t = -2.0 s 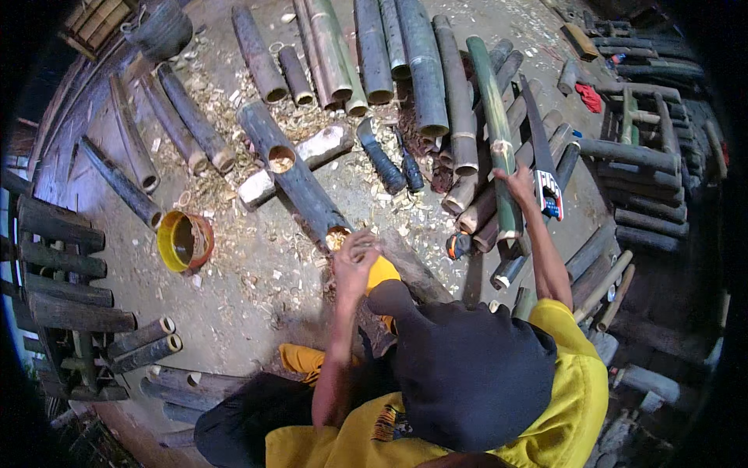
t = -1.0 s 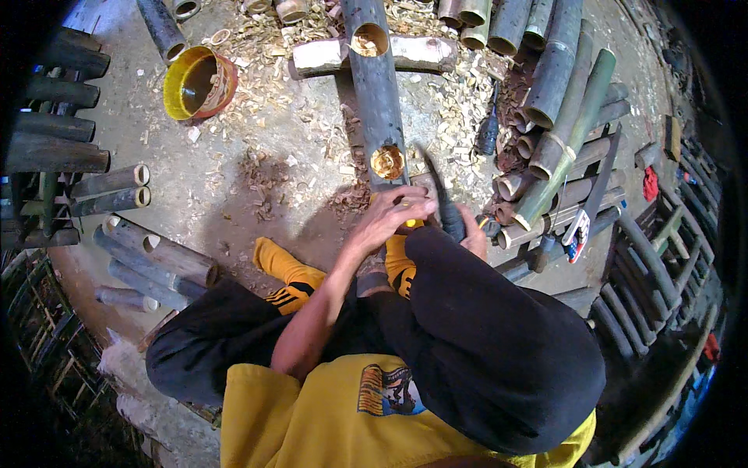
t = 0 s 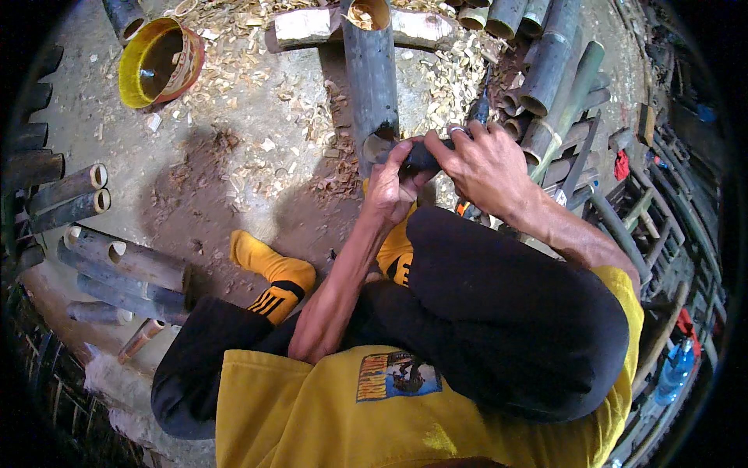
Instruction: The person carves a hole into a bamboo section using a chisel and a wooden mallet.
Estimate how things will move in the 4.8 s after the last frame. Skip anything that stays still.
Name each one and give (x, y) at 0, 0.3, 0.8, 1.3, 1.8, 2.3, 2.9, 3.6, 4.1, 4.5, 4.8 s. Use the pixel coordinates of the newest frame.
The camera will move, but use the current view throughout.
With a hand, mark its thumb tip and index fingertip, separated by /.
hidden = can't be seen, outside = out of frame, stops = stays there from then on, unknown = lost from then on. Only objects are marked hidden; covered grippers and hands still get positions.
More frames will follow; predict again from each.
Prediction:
curved chisel with thick black wrapped handle: (418, 156) (426, 145) (419, 194) (440, 162) (435, 122) (435, 93) (426, 93) (452, 164) (431, 188) (418, 190) (400, 174)
wooden club mallet: (424, 187) (424, 187) (424, 187) (424, 187) (429, 186) (435, 185) (594, 65) (491, 159) hidden hidden hidden
left hand: (402, 143)/(418, 140) (407, 131)/(422, 127) (409, 174)/(408, 183) (439, 147)/(440, 148) (409, 120)/(416, 120) (401, 104)/(411, 105) (390, 106)/(401, 105) (430, 151)/(437, 147) (436, 169)/(436, 174) (408, 162)/(409, 171) (394, 152)/(400, 167)
right hand: (456, 164)/(437, 137) (465, 142)/(426, 119) (429, 222)/(422, 191) (462, 180)/(459, 148) (478, 142)/(476, 103) (430, 212)/(458, 174) (571, 102)/(608, 57) (476, 215)/(507, 171) (445, 223)/(444, 180) (416, 213)/(409, 175) (393, 199)/(388, 177)

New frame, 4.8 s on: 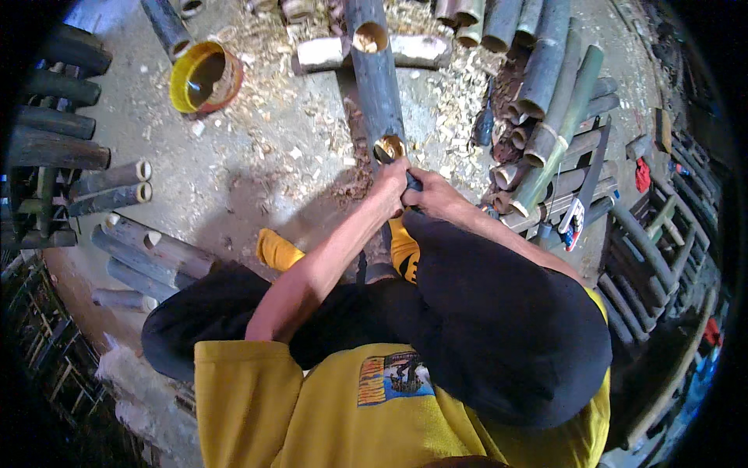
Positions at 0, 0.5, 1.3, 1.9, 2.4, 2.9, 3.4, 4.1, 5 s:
curved chisel with thick black wrapped handle: (409, 179) (458, 140) (326, 146) (358, 118) (353, 105) (351, 97) (336, 152) (360, 215) (372, 212)
wooden club mallet: hidden hidden (456, 211) (464, 211) (448, 42) (385, 58) (464, 134) (441, 204) (441, 204)
left hand: (405, 161)/(411, 176) (444, 206)/(410, 135) (343, 131)/(320, 122) (372, 104)/(362, 103) (375, 100)/(362, 96) (383, 95)/(366, 84) (348, 142)/(336, 129) (371, 237)/(345, 211) (390, 236)/(369, 203)
right hand: (401, 200)/(399, 183) (465, 137)/(455, 121) (439, 228)/(451, 206) (458, 240)/(480, 198) (408, 54)/outside (410, 73)/(346, 8) (456, 168)/(479, 106) (359, 187)/(353, 200) (369, 185)/(377, 191)

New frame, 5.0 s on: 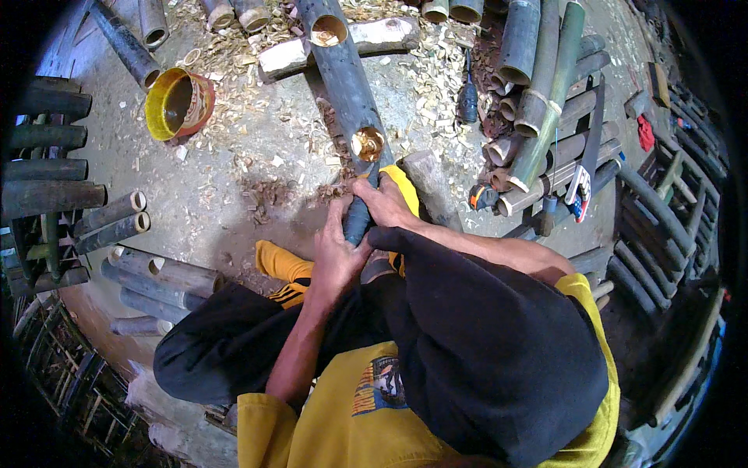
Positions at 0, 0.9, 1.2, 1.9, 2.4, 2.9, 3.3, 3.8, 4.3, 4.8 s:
green bamboo pole: (556, 103) (556, 103) (556, 103) (556, 103) (590, 105) (528, 70) (369, 35) (491, 13) (526, 28) (477, 30)
curved chisel with thick black wrapped handle: (359, 211) (381, 202) (397, 167) (436, 98) stops
left hand: (379, 233)/(352, 201) (395, 220)/(373, 211) (390, 221)/(377, 195) (371, 164)/(360, 152) (383, 137)/(380, 128) outside outside (563, 187)/outside (552, 190)/outside (542, 174)/outside
right hand: (352, 182)/(365, 187) (364, 186)/(382, 186) (382, 163)/(385, 155) (460, 114)/(487, 100) (568, 160)/(550, 150) (515, 246)/(513, 174) (378, 155)/(390, 106) (379, 153)/(387, 120) (546, 75)/(553, 22) unknown

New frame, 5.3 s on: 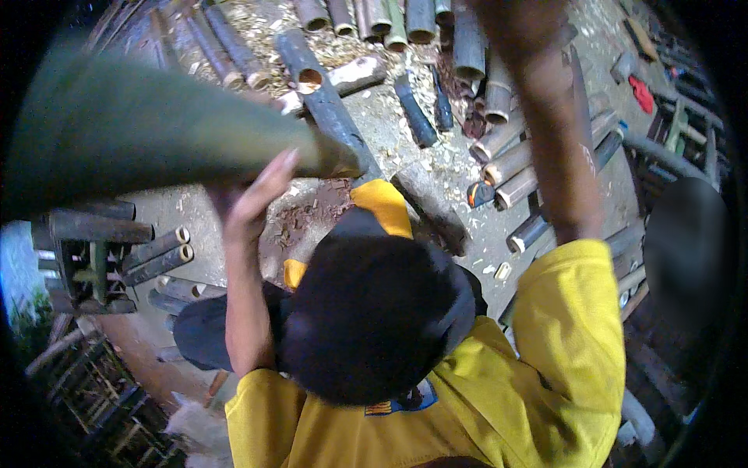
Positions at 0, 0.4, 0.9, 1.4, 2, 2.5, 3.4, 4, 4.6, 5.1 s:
green bamboo pole: (222, 135) (260, 159) (354, 48) (447, 118) (494, 80) (448, 44) (531, 41) stops
curved chisel with thick black wrapped handle: (414, 112) (414, 112) (414, 112) (414, 112) (414, 112) (414, 112) (421, 103) (413, 160) (399, 160) (381, 188)
left hand: (292, 158)/(261, 115) (278, 185)/(208, 107) (307, 154)/(281, 96) (401, 167)/(370, 133) (413, 177)/(395, 122) (423, 145)/(401, 87) (336, 184)/(330, 173) (386, 181)/(397, 176) (398, 164)/(415, 170) (387, 173)/(396, 192)
right hand: outside (437, 216)/(439, 197) (431, 43)/(410, 41) (423, 59)/(355, 103) (416, 78)/(416, 60) (416, 165)/(435, 131) (425, 133)/(432, 108) (435, 184)/(419, 148) (432, 172)/(397, 165) (399, 206)/(390, 194)

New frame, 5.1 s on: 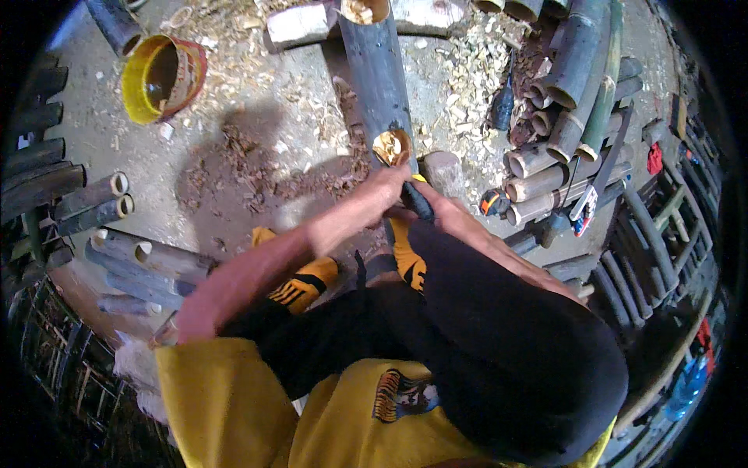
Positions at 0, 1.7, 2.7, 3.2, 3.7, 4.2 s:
curved chisel with thick black wrapped handle: (413, 197) (428, 148) (323, 211) (366, 237) (320, 195) (337, 138)
left hand: (416, 168)/(418, 191) (420, 136)/(434, 131) (311, 231)/(299, 204) (379, 260)/(363, 237) (322, 214)/(316, 186) (309, 153)/(307, 140)
right hand: (423, 216)/(411, 192) (454, 150)/(444, 130) (340, 212)/(319, 184) (377, 222)/(362, 221) (345, 188)/(323, 179) (346, 162)/(342, 130)

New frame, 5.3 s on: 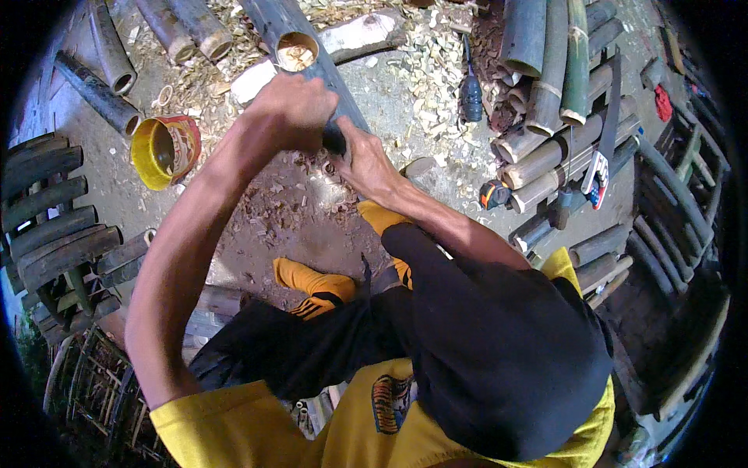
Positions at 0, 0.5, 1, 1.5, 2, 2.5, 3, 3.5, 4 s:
green bamboo pole: (579, 41) (579, 41) (579, 41) (579, 41) (591, 38) (598, 70) (479, 80) (370, 26) (481, 46)
curved chisel with thick black wrapped handle: (333, 137) (300, 182) (310, 192) (448, 89) (445, 83) stops
left hand: (314, 134)/(309, 121) (289, 199)/(283, 179) (306, 206)/(300, 191) (395, 219)/(382, 186) (364, 202)/(358, 181) (401, 191)/(396, 165) (605, 76)/outside (411, 274)/(326, 146) (437, 270)/(399, 189)
right hand: (336, 154)/(329, 132) (321, 185)/(297, 169) (336, 193)/(325, 170) (431, 119)/(452, 85) (571, 97)/(588, 96) (567, 142)/(563, 123) (447, 228)/(477, 175) (369, 174)/(376, 133) (448, 217)/(432, 179)

